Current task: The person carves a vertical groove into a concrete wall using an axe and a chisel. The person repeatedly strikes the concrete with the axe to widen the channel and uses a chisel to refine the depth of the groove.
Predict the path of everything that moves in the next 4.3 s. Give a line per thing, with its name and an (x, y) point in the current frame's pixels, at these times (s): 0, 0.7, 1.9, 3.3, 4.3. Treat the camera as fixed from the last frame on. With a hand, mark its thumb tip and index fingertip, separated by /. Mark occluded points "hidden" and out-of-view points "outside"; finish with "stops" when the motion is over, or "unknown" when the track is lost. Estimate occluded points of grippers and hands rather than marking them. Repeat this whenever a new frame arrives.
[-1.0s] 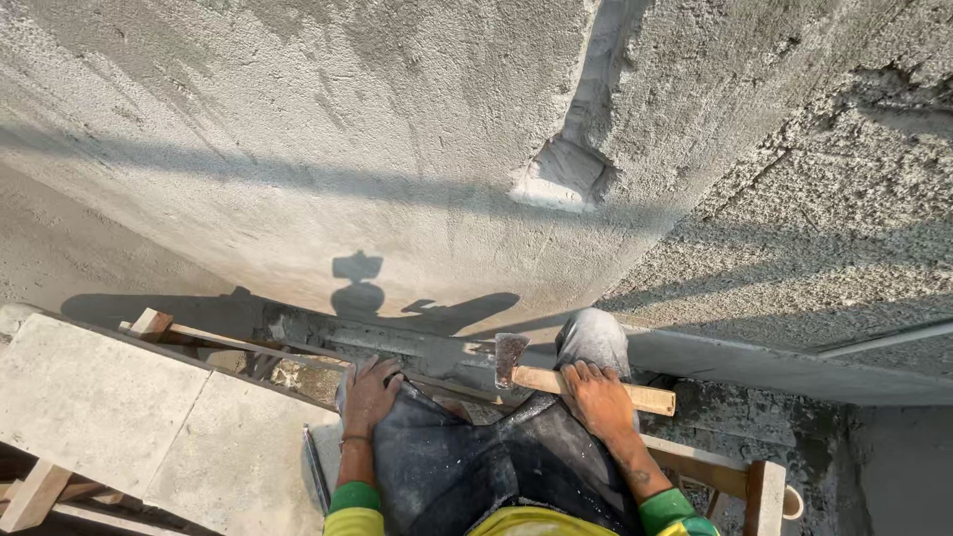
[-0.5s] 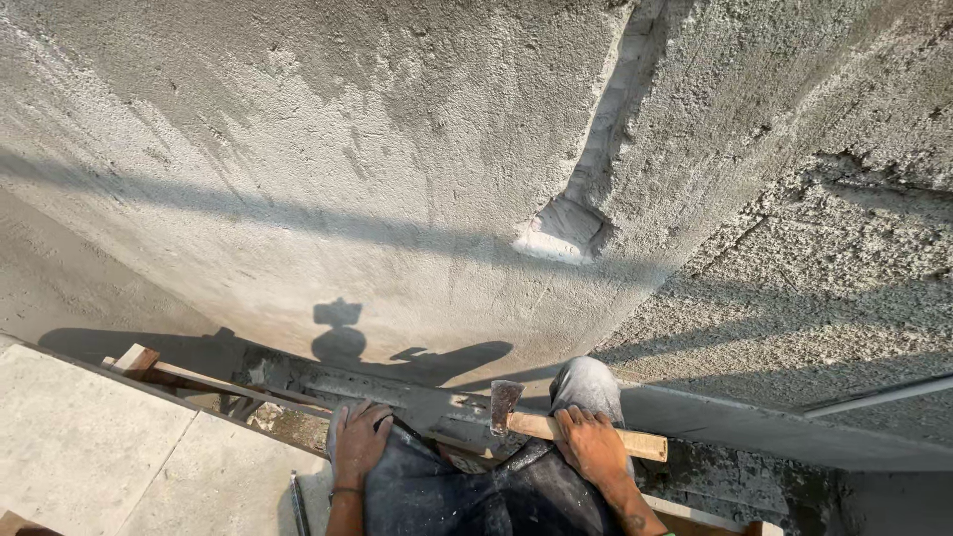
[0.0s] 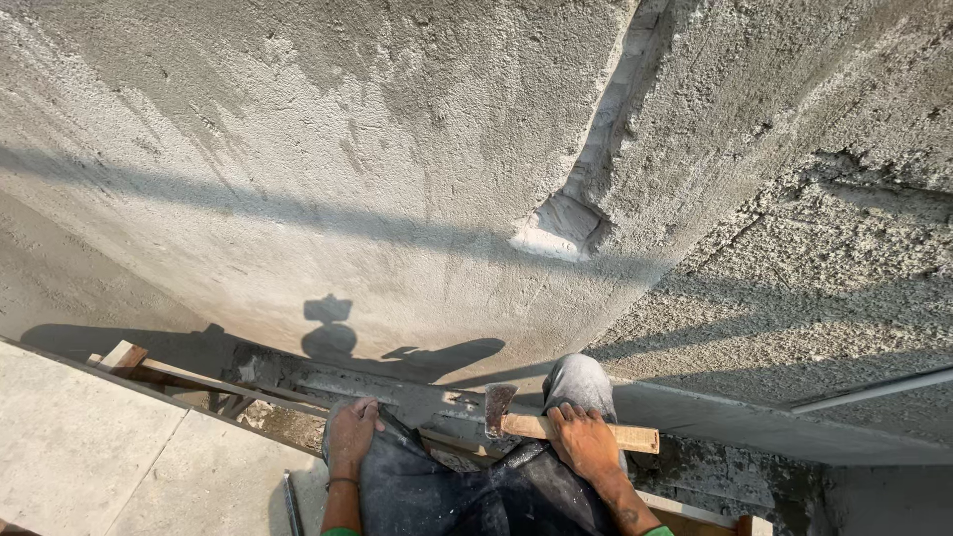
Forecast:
small axe with wooden handle: (538, 427) (532, 432) (623, 283) (587, 307) (678, 271)
left hand: (374, 405)/(376, 402) (376, 405)/(374, 405) (573, 338)/(562, 319) (373, 434)/(371, 434) (381, 431)/(379, 429)
right hand: (575, 439)/(556, 408) (554, 442)/(549, 411) (582, 294)/(594, 288) (593, 335)/(606, 309) (657, 289)/(680, 274)

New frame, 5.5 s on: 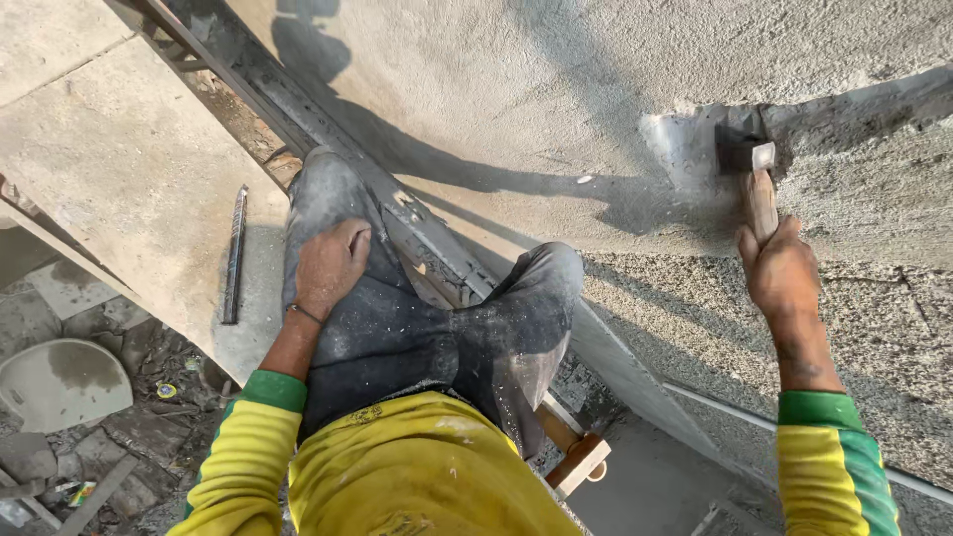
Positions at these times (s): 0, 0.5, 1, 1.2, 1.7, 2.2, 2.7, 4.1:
small axe with wooden handle: (761, 191) (737, 187) (764, 210) (769, 232) (772, 296) (775, 294) (692, 298) (558, 375)
left hand: (366, 234)/(364, 229) (364, 234)/(363, 226) (365, 232)/(363, 226) (363, 234)/(361, 228) (361, 241)/(359, 234) (354, 245)/(353, 238) (389, 252)/(386, 244) (556, 294)/(563, 279)
right hand: (748, 226)/(777, 227) (740, 239)/(752, 258) (747, 250)/(778, 255) (758, 243)/(788, 240) (739, 284)/(771, 279) (723, 300)/(751, 297) (656, 312)/(664, 318) (554, 378)/(544, 375)

